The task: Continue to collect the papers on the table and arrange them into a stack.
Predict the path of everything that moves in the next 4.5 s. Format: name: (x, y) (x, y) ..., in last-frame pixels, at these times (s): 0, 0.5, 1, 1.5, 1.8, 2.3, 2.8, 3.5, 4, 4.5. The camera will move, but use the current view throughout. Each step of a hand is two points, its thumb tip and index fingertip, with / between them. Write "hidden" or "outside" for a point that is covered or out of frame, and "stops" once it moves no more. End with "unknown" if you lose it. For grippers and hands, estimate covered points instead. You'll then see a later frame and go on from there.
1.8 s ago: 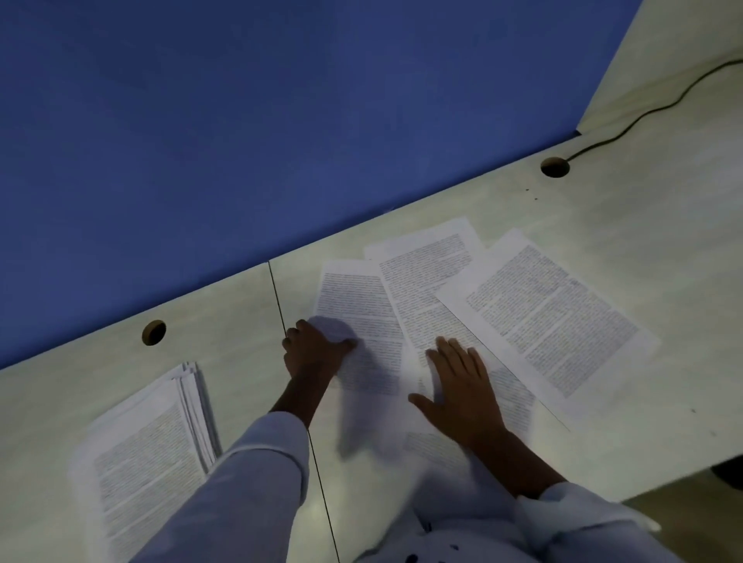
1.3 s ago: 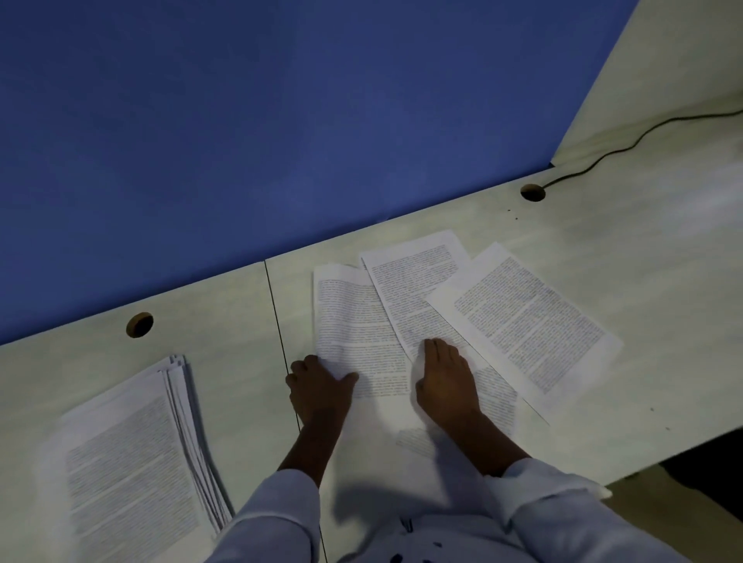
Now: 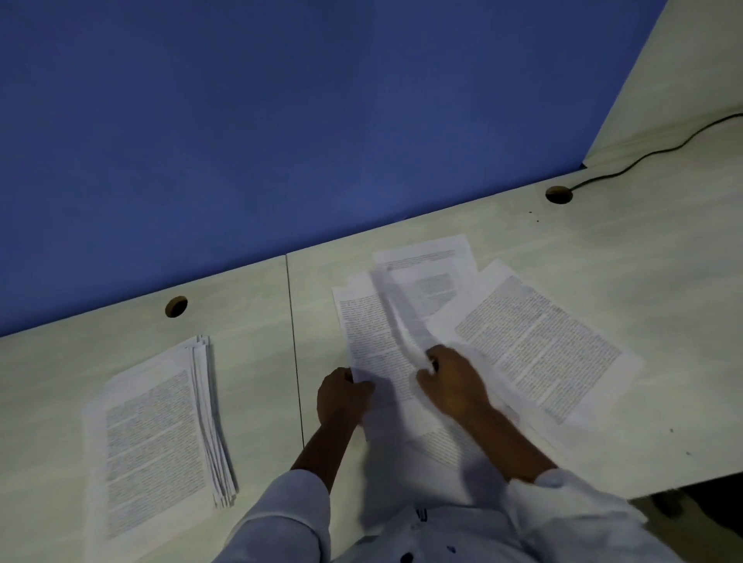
printed paper sheets: (534, 348) (517, 349) (437, 365) (428, 367) (427, 367) (431, 375) (465, 381) (443, 447) (445, 497) (427, 444)
printed paper sheet: (374, 354) (366, 327) hidden hidden hidden hidden hidden hidden hidden hidden
printed paper sheet: (427, 325) (414, 345) hidden hidden hidden hidden hidden hidden hidden hidden
left hand: (371, 385)/(364, 385) (389, 369)/(362, 368) (382, 374)/(373, 373) (390, 351)/(384, 368) (399, 360)/(387, 368) (399, 383)/(379, 367) (378, 401)/(346, 374) (374, 439)/(364, 408) (375, 476)/(386, 447) (346, 417)/(355, 405)
right hand: (418, 373)/(423, 369) (549, 348)/(594, 327) (468, 374)/(504, 367) (461, 360)/(492, 354) (454, 347)/(486, 357) (450, 346)/(461, 348) (512, 383)/(507, 380) (473, 481)/(495, 481) (477, 527)/(487, 519) (466, 479)/(464, 443)

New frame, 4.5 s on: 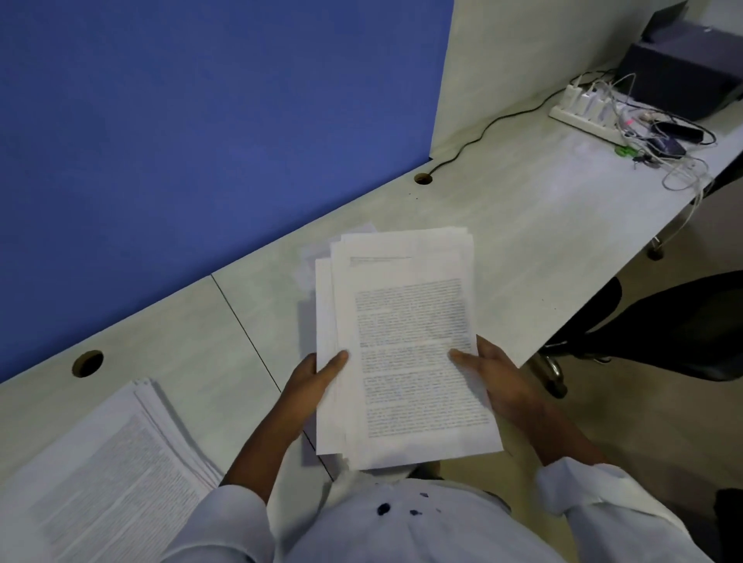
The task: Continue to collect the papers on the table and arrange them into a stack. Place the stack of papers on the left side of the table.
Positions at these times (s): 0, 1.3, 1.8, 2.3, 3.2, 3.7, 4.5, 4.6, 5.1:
printed paper sheets: (412, 354) (201, 286) (159, 438) (105, 529) hidden hidden hidden hidden hidden
pair of printed paper sheets: (319, 250) (319, 250) (319, 250) (319, 250) (361, 286) (357, 339) (407, 381) (413, 394) (349, 399)
left hand: (347, 352)/(346, 351) (173, 331)/(152, 315) (104, 476)/(91, 451) outside (290, 398)/(280, 394) (352, 387)/(339, 380) (396, 461)/(381, 422) (397, 483)/(384, 440) (311, 480)/(278, 468)
right hand: (449, 358)/(438, 340) (305, 289)/(323, 270) (213, 400)/(196, 389) (163, 470)/(174, 447) (381, 305)/(405, 287) (411, 363)/(418, 337) (465, 400)/(486, 378) (464, 409)/(483, 390) (408, 422)/(398, 407)

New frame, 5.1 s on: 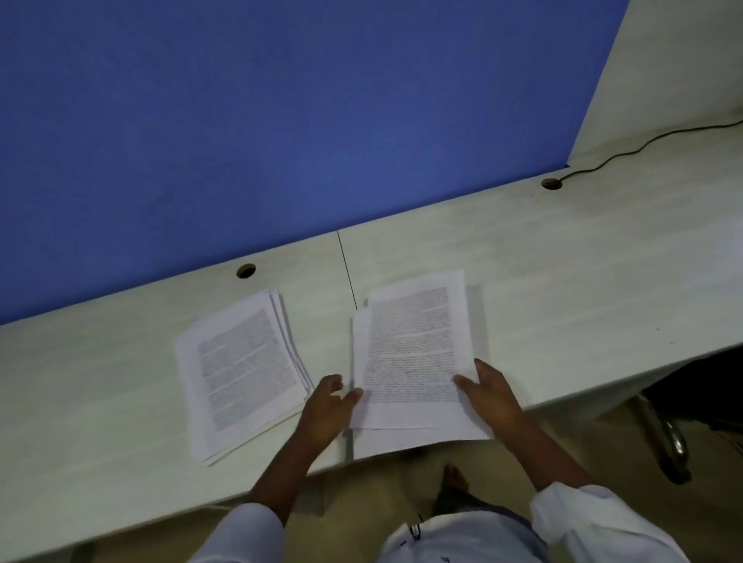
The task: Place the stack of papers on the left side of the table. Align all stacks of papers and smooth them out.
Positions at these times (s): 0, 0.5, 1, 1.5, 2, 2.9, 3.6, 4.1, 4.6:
thick stack of printed papers: (244, 374) (244, 374) (244, 374) (244, 372) (282, 375) (283, 433) (278, 311) (296, 297) (298, 304)
pair of printed paper sheets: (414, 358) (383, 304) (312, 345) (253, 377) hidden hidden hidden hidden hidden
left hand: (362, 387)/(342, 374) (355, 324)/(361, 306) (277, 342)/(275, 334) (215, 375)/(196, 393) (249, 382)/(224, 380) (263, 456)/(267, 480) (235, 338)/(232, 318) (264, 307)/(234, 281) (252, 290)/(223, 271)
right hand: (456, 378)/(450, 363) (401, 302)/(402, 288) (337, 337)/(328, 323) (263, 362)/(285, 341) (280, 359)/(316, 366) (303, 406)/(319, 377) (295, 285)/(292, 275) (313, 281)/(327, 259) (315, 282)/(328, 259)

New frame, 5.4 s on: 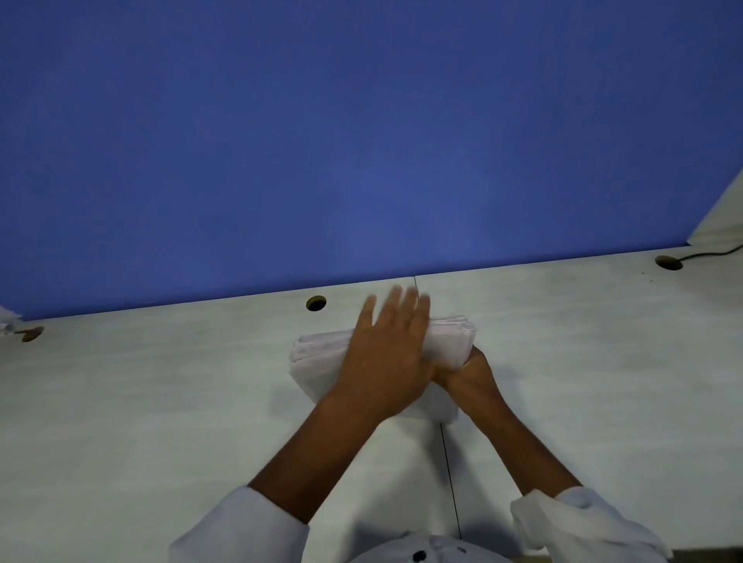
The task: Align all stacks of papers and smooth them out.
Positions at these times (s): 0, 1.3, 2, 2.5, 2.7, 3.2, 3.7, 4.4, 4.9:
thick stack of printed papers: (389, 366) (380, 374) (379, 372) (380, 383) (385, 381) (380, 368) (381, 350) (381, 376) (385, 376)
left hand: (451, 347)/(424, 281) (359, 367)/(324, 315) (345, 361)/(315, 328) (347, 377)/(320, 344) (357, 407)/(337, 380) (358, 397)/(341, 379) (351, 363)/(336, 348) (334, 360)/(329, 344) (348, 356)/(332, 340)
right hand: (411, 354)/(436, 334) (409, 365)/(429, 342) (404, 356)/(428, 326) (412, 360)/(431, 338) (417, 374)/(428, 353) (399, 377)/(416, 354) (404, 356)/(418, 335) (410, 367)/(430, 346) (417, 371)/(434, 353)

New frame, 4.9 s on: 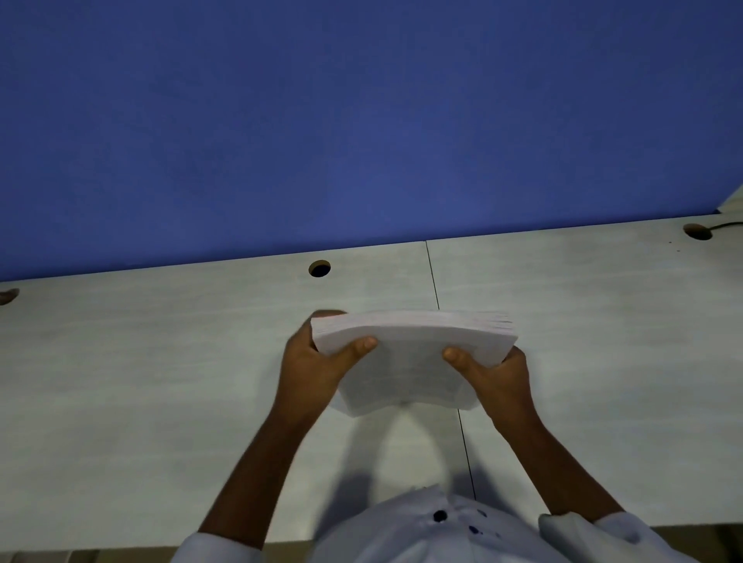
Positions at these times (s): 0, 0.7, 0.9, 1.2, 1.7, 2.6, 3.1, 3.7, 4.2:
thick stack of printed papers: (412, 360) (408, 339) (401, 355) (391, 388) (402, 366) (397, 363) (402, 376) (404, 350) (405, 347)
left hand: (372, 339)/(352, 320) (409, 306)/(395, 293) (346, 322)/(348, 309) (338, 368)/(329, 359) (342, 368)/(331, 352) (411, 347)/(405, 326) (375, 354)/(370, 340) (371, 347)/(356, 331) (366, 324)/(355, 307)
right hand: (445, 353)/(466, 334) (475, 356)/(514, 325) (480, 363)/(465, 349) (444, 372)/(445, 362) (454, 359)/(463, 345) (457, 361)/(479, 341) (428, 354)/(429, 338) (433, 340)/(446, 319) (434, 338)/(451, 320)

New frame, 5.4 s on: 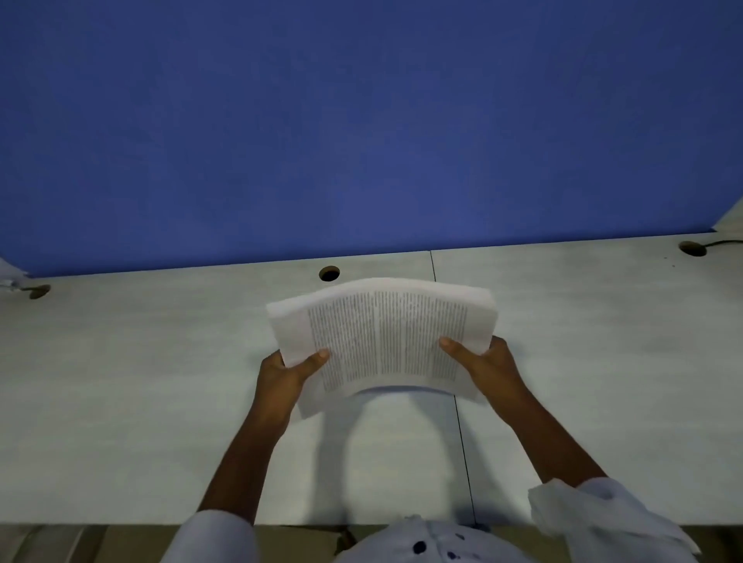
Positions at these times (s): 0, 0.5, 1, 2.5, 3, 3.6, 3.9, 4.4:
thick stack of printed papers: (385, 339) (387, 366) (388, 361) (362, 348) (236, 380) (219, 375) (217, 379) (222, 381)
left hand: (326, 356)/(318, 343) (328, 358)/(332, 348) (396, 335)/(385, 329) (338, 357)/(330, 343) (217, 368)/(215, 364) (178, 415)/(174, 422) (176, 419)/(172, 430) (190, 353)/(181, 357)
right hand: (443, 341)/(447, 331) (436, 365)/(442, 346) (454, 351)/(473, 339) (387, 354)/(392, 338) (252, 378)/(266, 369) (237, 445)/(277, 391) (240, 442)/(277, 393) (242, 360)/(282, 350)

